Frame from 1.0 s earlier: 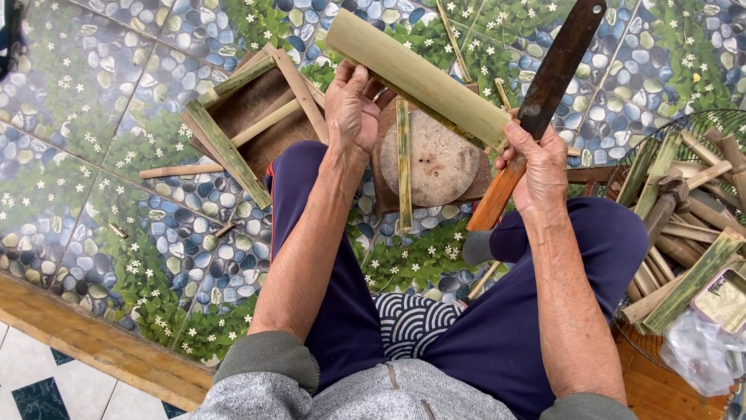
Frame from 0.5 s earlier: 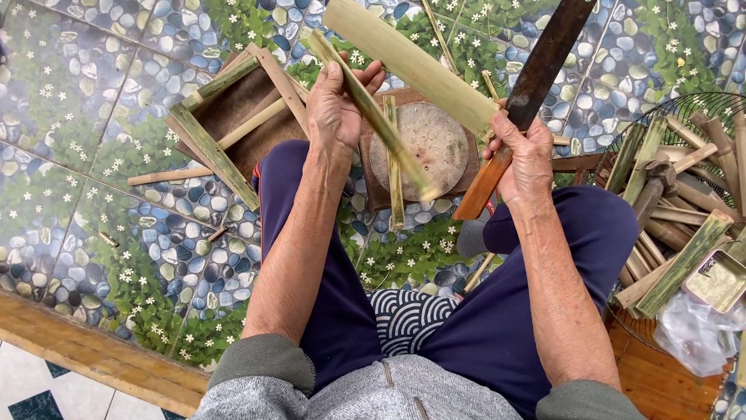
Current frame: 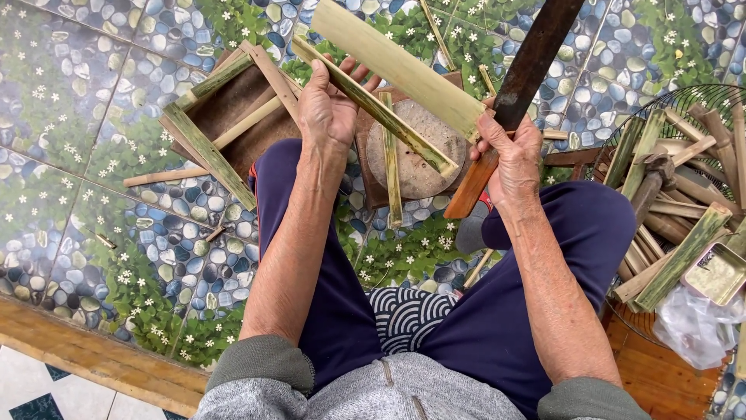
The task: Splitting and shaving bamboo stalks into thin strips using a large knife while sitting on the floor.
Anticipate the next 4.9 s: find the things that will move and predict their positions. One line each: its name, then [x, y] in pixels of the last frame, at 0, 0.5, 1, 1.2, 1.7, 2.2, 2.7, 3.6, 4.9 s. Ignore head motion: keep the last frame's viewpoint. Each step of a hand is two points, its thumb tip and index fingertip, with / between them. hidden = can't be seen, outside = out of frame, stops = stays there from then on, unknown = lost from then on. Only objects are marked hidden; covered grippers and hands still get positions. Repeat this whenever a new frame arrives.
large knife with orange wooden handle: [515, 96] [490, 105] [479, 106] [475, 106] [489, 112] [501, 112] [501, 120] [515, 106] [512, 113]
wide pale bamboo piece: [400, 68] [376, 84] [367, 89] [365, 87] [380, 73] [392, 57] [386, 59] [388, 61] [396, 59]
narrow green bamboo slat: [374, 105] [368, 107] [359, 107] [357, 107] [372, 92] [383, 77] [403, 53] [398, 56] [390, 73]
left hand: [315, 64]/[331, 58] [308, 71]/[311, 64] [304, 73]/[301, 68] [303, 76]/[298, 70] [311, 62]/[312, 60] [313, 40]/[332, 31] [338, 50]/[331, 25] [331, 49]/[336, 27] [320, 50]/[341, 20]
right hand: [479, 116]/[485, 106] [456, 130]/[463, 122] [443, 147]/[454, 113] [432, 152]/[461, 104] [456, 130]/[472, 99] [476, 120]/[482, 113] [491, 115]/[493, 118] [487, 114]/[501, 113] [484, 117]/[488, 108]

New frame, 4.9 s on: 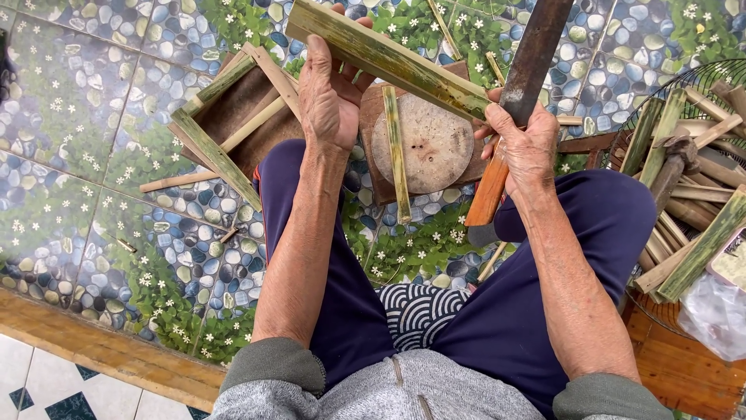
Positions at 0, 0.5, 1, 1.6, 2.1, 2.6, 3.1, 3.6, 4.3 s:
large knife with orange wooden handle: [518, 103] [507, 105] [504, 108] [503, 103] [502, 106] stops
wide pale bamboo piece: [394, 54] [389, 56] [384, 59] [382, 67] [381, 65] [383, 61] [393, 44] [388, 52] [389, 61]
narrow green bamboo slat: [388, 68] [387, 72] [379, 73] [376, 83] [375, 85] [375, 83] [386, 67] [381, 72] [383, 74]
left hand: [315, 49]/[336, 17] [337, 48]/[331, 29] [312, 48]/[310, 39] [314, 51]/[311, 44] [320, 51]/[311, 41] [324, 48]/[319, 32] [345, 46]/[332, 0] [329, 48]/[321, 22] [326, 52]/[318, 36]
right hand: [488, 108]/[492, 98] [475, 115]/[487, 97] [491, 100]/[486, 103] [473, 104]/[479, 107] [475, 105]/[482, 103] [479, 105]/[481, 108] [492, 104]/[494, 107] [476, 110]/[487, 84] [473, 113]/[485, 78]

